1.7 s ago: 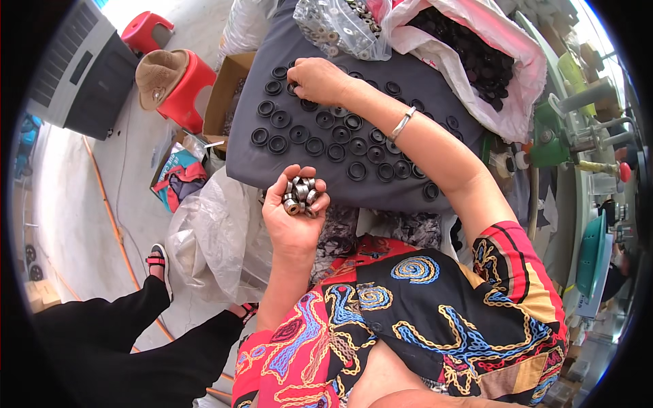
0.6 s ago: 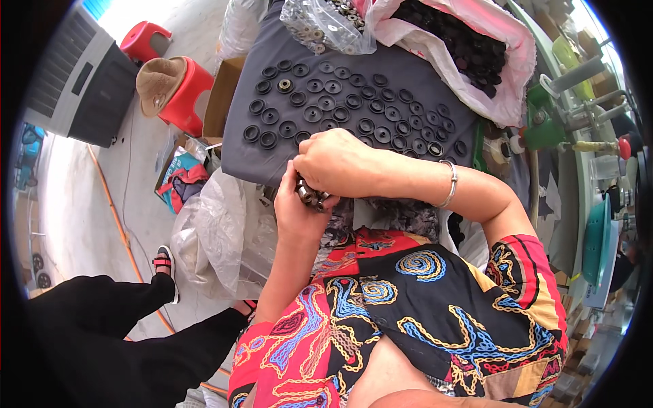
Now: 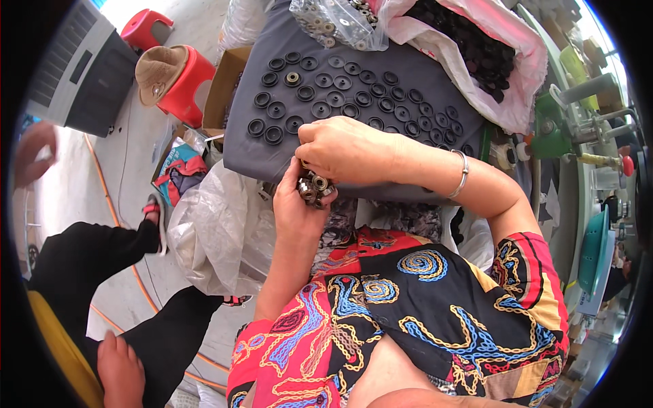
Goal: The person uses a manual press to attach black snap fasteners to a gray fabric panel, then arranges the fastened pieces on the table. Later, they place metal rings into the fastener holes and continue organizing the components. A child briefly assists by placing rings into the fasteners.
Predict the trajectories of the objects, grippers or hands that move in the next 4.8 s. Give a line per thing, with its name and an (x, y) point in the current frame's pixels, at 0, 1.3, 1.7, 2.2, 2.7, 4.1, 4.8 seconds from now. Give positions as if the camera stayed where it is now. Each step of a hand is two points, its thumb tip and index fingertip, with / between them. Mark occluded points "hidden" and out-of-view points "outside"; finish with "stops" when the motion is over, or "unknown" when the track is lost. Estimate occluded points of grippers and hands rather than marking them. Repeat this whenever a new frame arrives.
handful of metal rings: (314, 188) (303, 196) (304, 202) (316, 200) (332, 197) (320, 190) (331, 189)
metal ring: hidden hidden hidden (311, 170) hidden (324, 106) (324, 106)
left hand: (291, 157)/(305, 153) (280, 170)/(298, 160) (279, 169)/(293, 165) (291, 169)/(311, 165) (314, 161)/(330, 170) (295, 152)/(318, 152) (309, 150)/(328, 156)
right hand: (317, 169)/(313, 159) (304, 129)/(302, 122) (303, 194)/(301, 184) (313, 183)/(312, 173) (338, 174)/(337, 166) (336, 186)/(330, 173) (339, 172)/(333, 156)

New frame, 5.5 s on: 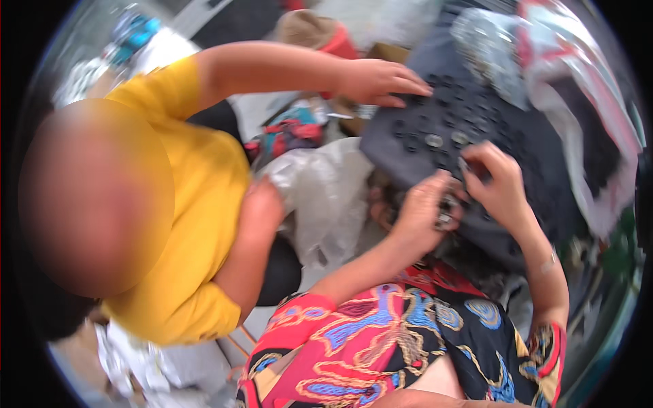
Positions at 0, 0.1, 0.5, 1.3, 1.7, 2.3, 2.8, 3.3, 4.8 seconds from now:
handful of metal rings: (446, 209) (432, 202) (425, 196) (439, 200) (428, 207) (427, 204) (425, 204) (436, 196) (435, 209)
metal ring: (463, 163) (472, 125) (463, 87) (487, 93) stops
metal ring: hidden hidden hidden (472, 170) (509, 123) (527, 122) (468, 110) (494, 114) (494, 114)
left hand: (437, 171)/(450, 187) (421, 164)/(439, 182) (413, 161)/(435, 176) (428, 156)/(448, 173) (420, 164)/(441, 184) (419, 167)/(441, 177) (412, 168)/(439, 175) (415, 163)/(440, 167) (431, 176)/(449, 181)
right hand: (469, 171)/(467, 156) (474, 135)/(474, 123) (465, 92)/(464, 86) (454, 177)/(453, 168) (501, 124)/(500, 120) (519, 126)/(518, 119) (464, 116)/(462, 108) (459, 178)/(457, 169) (486, 106)/(484, 94)

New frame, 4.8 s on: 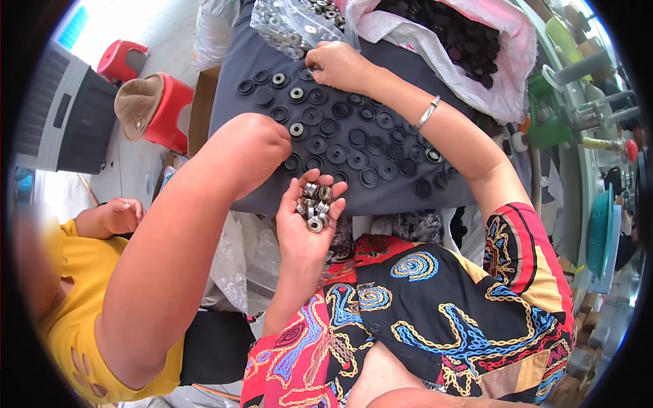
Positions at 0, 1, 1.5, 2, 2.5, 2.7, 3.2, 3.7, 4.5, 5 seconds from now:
handful of metal rings: (314, 205) (325, 207) (330, 209) (323, 202) (319, 200) (315, 193) (314, 196) (314, 198) (309, 198) (327, 205)
metal ring: hidden (314, 195) (313, 179) (316, 91) stops
metal ring: hidden hidden hidden hidden hidden hidden hidden (323, 105) (307, 112) (312, 108)
left hand: (292, 179)/(312, 173) (291, 173)/(310, 166) (293, 172)/(326, 164) (287, 175)/(321, 168) (284, 177)/(316, 166) (280, 172)/(311, 158) (283, 172)/(311, 161) (292, 176)/(310, 168) (282, 177)/(309, 164) (303, 177)/(319, 176)
right hand: (317, 74)/(309, 64) (326, 202)/(319, 187) (324, 174)/(316, 163) (323, 98)/(318, 86) (323, 98)/(318, 83) (324, 133)/(323, 121) (325, 219)/(320, 207) (327, 112)/(321, 102) (318, 116)/(318, 111) (327, 191)/(329, 181)

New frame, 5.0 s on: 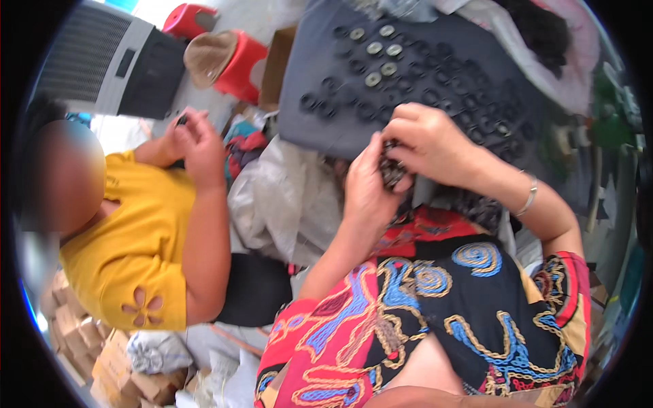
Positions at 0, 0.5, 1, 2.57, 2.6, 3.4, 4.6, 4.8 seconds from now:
handful of metal rings: (392, 168) (389, 175) (386, 169) (372, 169) (371, 169) (359, 170) (349, 173) (347, 172)
metal ring: hidden (393, 151) (421, 63) (387, 97) (387, 97) hidden hidden hidden
black round fastener cap: (348, 96) (348, 96) (348, 96) (348, 96) (348, 96) (348, 96) (333, 100) (330, 78)
left hand: (372, 135)/(388, 137) (377, 141)/(397, 149) (375, 139)/(396, 136) (358, 142)/(377, 137) (358, 142)/(377, 137) (347, 144)/(363, 138) (334, 148)/(350, 142) (334, 148)/(349, 142)
right hand: (394, 153)/(398, 143) (399, 154)/(388, 145) (426, 73)/(420, 61) (392, 105)/(392, 94) (393, 106)/(391, 95) (366, 88)/(366, 73) (352, 105)/(344, 94) (340, 87)/(330, 72)

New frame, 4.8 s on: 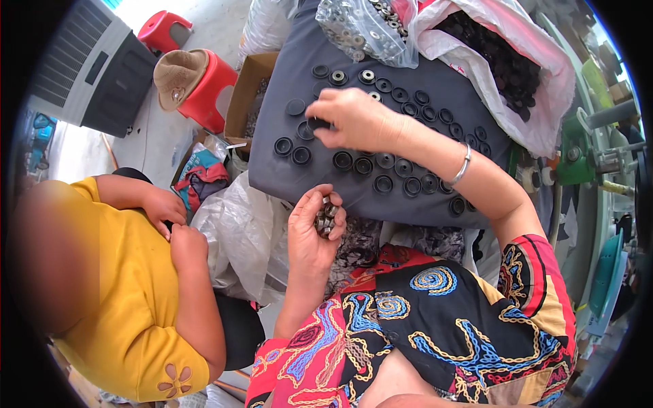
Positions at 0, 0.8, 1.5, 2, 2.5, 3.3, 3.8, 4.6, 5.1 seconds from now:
handful of metal rings: (325, 216) (296, 198) (314, 197) (322, 195) (322, 197) (327, 211) (330, 219) (327, 210) (328, 210)
black round fastener cap: (318, 123) (320, 141) (310, 140) (312, 157) (311, 163) (331, 185) (325, 188) (293, 80) (293, 80)
left hand: (313, 193)/(327, 187) (314, 178)/(311, 166) (304, 164)/(312, 155) (307, 164)/(317, 164) (304, 168)/(320, 173) (330, 189)/(337, 186) (321, 188)/(331, 188) stops
right hand: (322, 131)/(314, 114) (329, 146)/(319, 131) (317, 138)/(309, 133) (320, 161)/(300, 150) (319, 169)/(302, 157) (331, 191)/(332, 182) (325, 194)/(333, 181) (314, 101)/(315, 85) (328, 99)/(322, 92)

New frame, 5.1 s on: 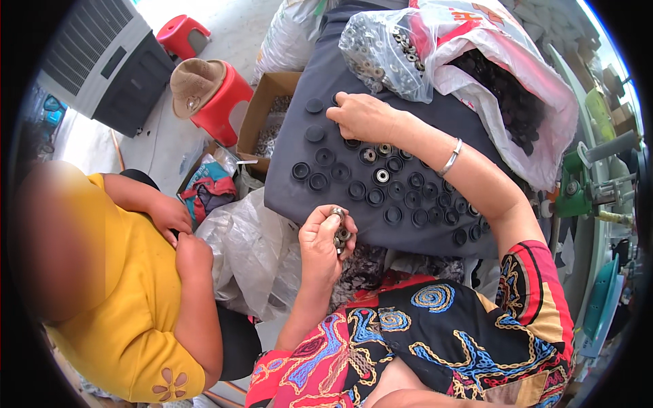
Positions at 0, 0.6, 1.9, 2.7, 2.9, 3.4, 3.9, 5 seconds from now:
handful of metal rings: (341, 234) (331, 224) (330, 236) (340, 244) (334, 238) (326, 239) (328, 235) (364, 237)
metal ring: (338, 213) (331, 200) (335, 173) (340, 170) stops
metal ring: hidden hidden hidden (336, 227) (328, 190) (320, 155) hidden (326, 156)
left hand: (334, 213)/(343, 213) (322, 199)/(334, 197) (314, 207)/(332, 204) (313, 208)/(337, 196) (306, 207)/(335, 198) (303, 208)/(327, 203) (306, 205)/(332, 202) (356, 202)/(371, 200)
right hand: (345, 126)/(340, 119) (340, 132)/(333, 118) (346, 174)/(344, 171) (340, 233)/(333, 221) (333, 196)/(329, 182) (329, 160)/(332, 152) (329, 165)/(334, 156) (389, 219)/(388, 205)

